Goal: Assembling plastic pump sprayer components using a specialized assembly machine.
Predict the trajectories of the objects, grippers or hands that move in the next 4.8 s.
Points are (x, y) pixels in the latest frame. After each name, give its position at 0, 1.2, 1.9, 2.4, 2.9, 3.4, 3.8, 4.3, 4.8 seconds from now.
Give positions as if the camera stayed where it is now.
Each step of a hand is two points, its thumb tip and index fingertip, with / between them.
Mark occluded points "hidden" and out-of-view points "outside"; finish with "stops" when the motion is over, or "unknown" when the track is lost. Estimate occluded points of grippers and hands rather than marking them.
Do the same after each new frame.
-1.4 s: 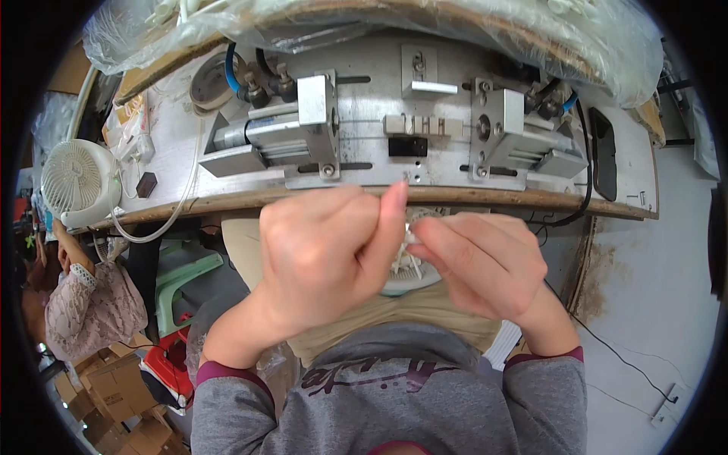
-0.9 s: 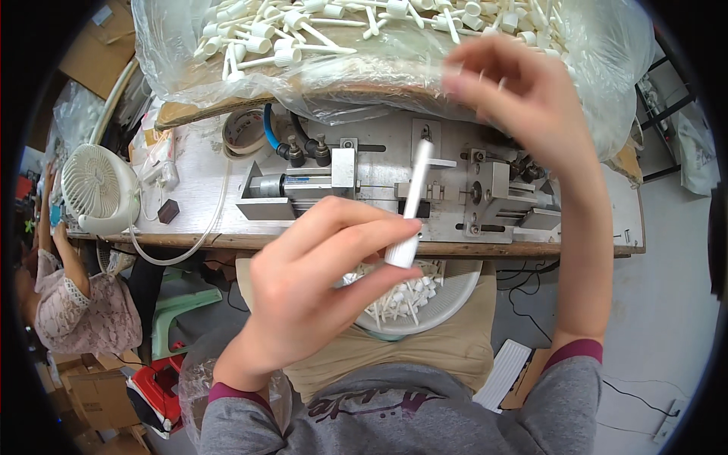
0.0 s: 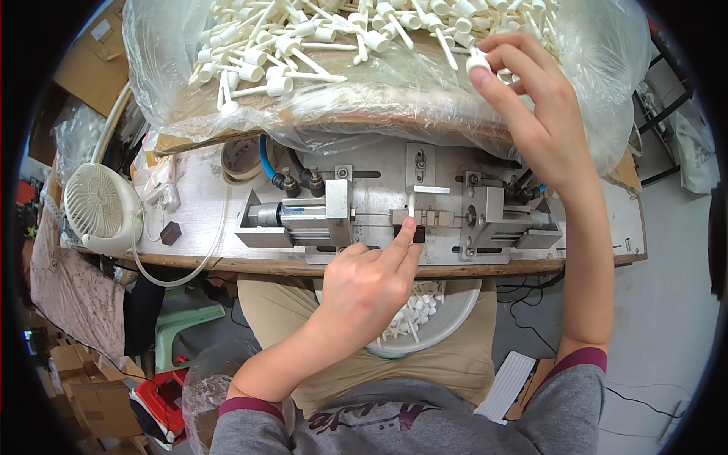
white plastic cap with long stem: (479, 63) (402, 247) (404, 238) (405, 238) hidden hidden hidden hidden hidden
white plastic cap with long stem: hidden hidden (389, 72) (390, 232) (408, 206) (402, 264) hidden hidden hidden
white plastic cap with long stem: hidden hidden hidden hidden (453, 44) (434, 239) (405, 210) (454, 220) (405, 209)
white plastic cap with long stem: hidden hidden hidden hidden hidden hidden (416, 50) (445, 215) (373, 244)
left hand: (404, 272)/(411, 250) (386, 59)/(359, 46) (393, 89)/(394, 55) (382, 278)/(392, 245) (401, 271)/(407, 251) (361, 72)/(377, 48) (401, 47)/(411, 41) (444, 228)/(455, 228) (384, 289)/(372, 204)
right hand: (476, 78)/(483, 70) (413, 280)/(419, 261) (419, 271)/(409, 216) (440, 86)/(445, 65) (468, 67)/(466, 41) (432, 277)/(442, 258) (409, 270)/(417, 259) (431, 285)/(440, 265) (412, 273)/(415, 262)

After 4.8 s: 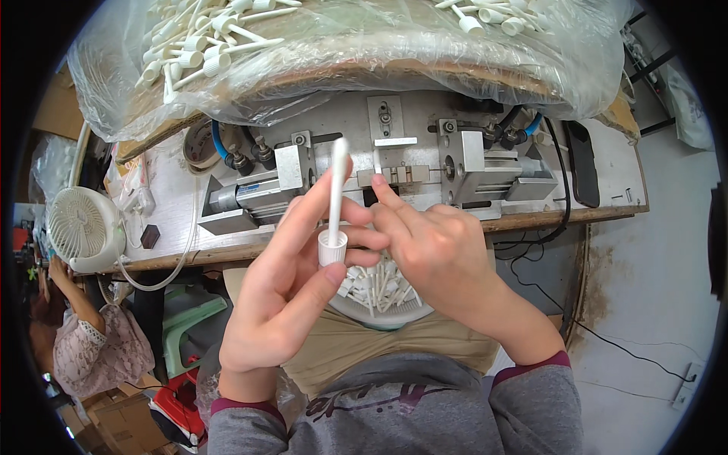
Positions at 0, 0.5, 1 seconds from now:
white plastic cap with long stem: (378, 168) (384, 193) (409, 299)
white plastic cap with long stem: (336, 210) (359, 203) (382, 161)
left hand: (352, 261)/(332, 166) (359, 251)/(360, 218) (381, 232)/(388, 207)
right hand: (394, 239)/(396, 226) (396, 238)/(397, 221) (414, 309)/(409, 287)

